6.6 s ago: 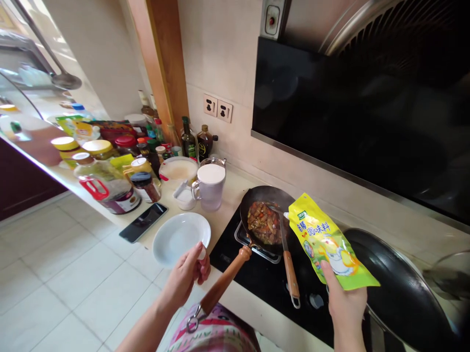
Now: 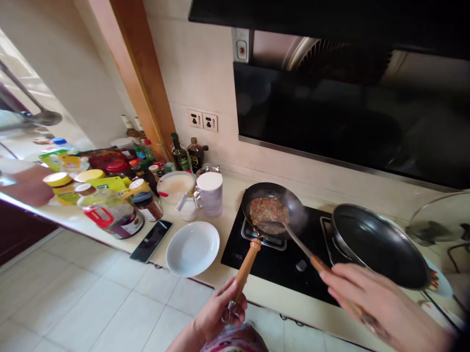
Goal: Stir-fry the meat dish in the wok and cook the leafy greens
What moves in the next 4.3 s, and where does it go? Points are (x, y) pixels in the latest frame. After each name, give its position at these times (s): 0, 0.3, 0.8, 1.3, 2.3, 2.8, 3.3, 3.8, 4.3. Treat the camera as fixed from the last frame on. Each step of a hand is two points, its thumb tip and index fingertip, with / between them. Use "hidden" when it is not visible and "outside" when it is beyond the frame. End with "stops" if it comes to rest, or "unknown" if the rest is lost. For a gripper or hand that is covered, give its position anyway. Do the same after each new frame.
metal spatula with wooden handle: (311, 257) (280, 236) (307, 207) (301, 230) (297, 208) (293, 241) (314, 216) (296, 209) (291, 227)
left hand: (238, 279)/(247, 283) (244, 287)/(247, 281) (243, 287)/(243, 282) (244, 288)/(246, 286) (246, 294)/(245, 284) (247, 297)/(248, 290) (246, 313)/(247, 300) (245, 308)/(242, 288) (247, 306)/(241, 286)
right hand: (340, 295)/(316, 276) (294, 259)/(284, 252) (319, 200)/(319, 204) (319, 249)/(307, 241) (301, 212)/(299, 208) (317, 273)/(299, 268) (323, 220)/(319, 217) (302, 210)/(299, 208) (308, 251)/(293, 247)

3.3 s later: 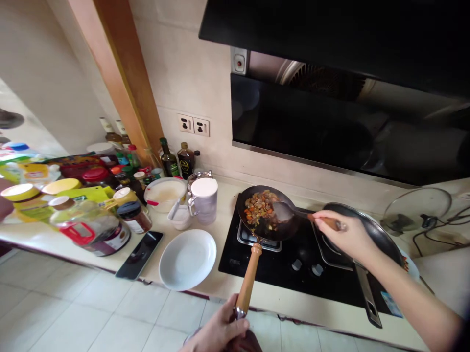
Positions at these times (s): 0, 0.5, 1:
metal spatula with wooden handle: (308, 216) (291, 210) (288, 228)
left hand: (251, 317)/(249, 305) (248, 312)/(242, 292) (251, 310)/(241, 291)
right hand: (317, 219)/(313, 217) (297, 211)/(294, 209) (305, 250)/(292, 247)

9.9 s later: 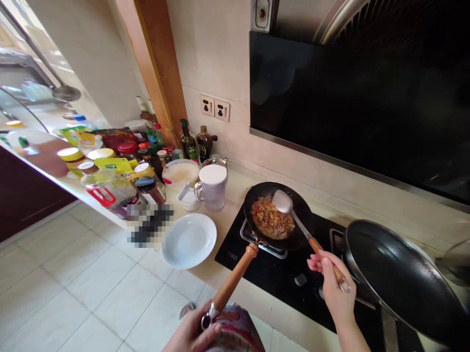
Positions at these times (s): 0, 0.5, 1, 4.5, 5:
metal spatula with wooden handle: (309, 238) (309, 255) (293, 267) (288, 243) (288, 243)
right hand: (328, 262)/(322, 257) (336, 290)/(326, 281) (309, 311)/(300, 294) (249, 336)/(242, 332) (249, 339)/(241, 334)

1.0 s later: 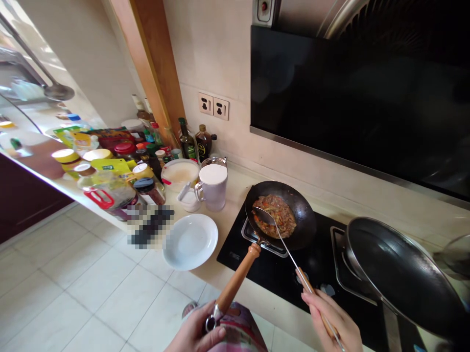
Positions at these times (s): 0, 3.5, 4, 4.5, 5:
metal spatula with wooden handle: (296, 266) (290, 243) stops
right hand: (314, 311)/(305, 294) (254, 335)/(246, 331) (253, 338)/(245, 333) stops

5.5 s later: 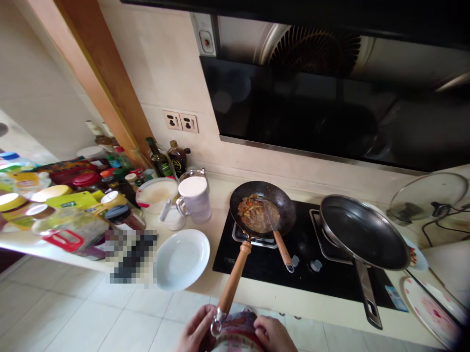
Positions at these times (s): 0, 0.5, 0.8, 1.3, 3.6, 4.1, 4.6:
left hand: (215, 308)/(217, 318) (216, 306)/(217, 315) (216, 305)/(216, 317) (205, 311)/(208, 320) unknown
right hand: (261, 334)/(253, 334) (260, 334)/(255, 332) (271, 311)/(267, 312) (301, 271)/(300, 262) (293, 258)/(297, 263) (294, 273)/(297, 279) (293, 277)/(291, 277)

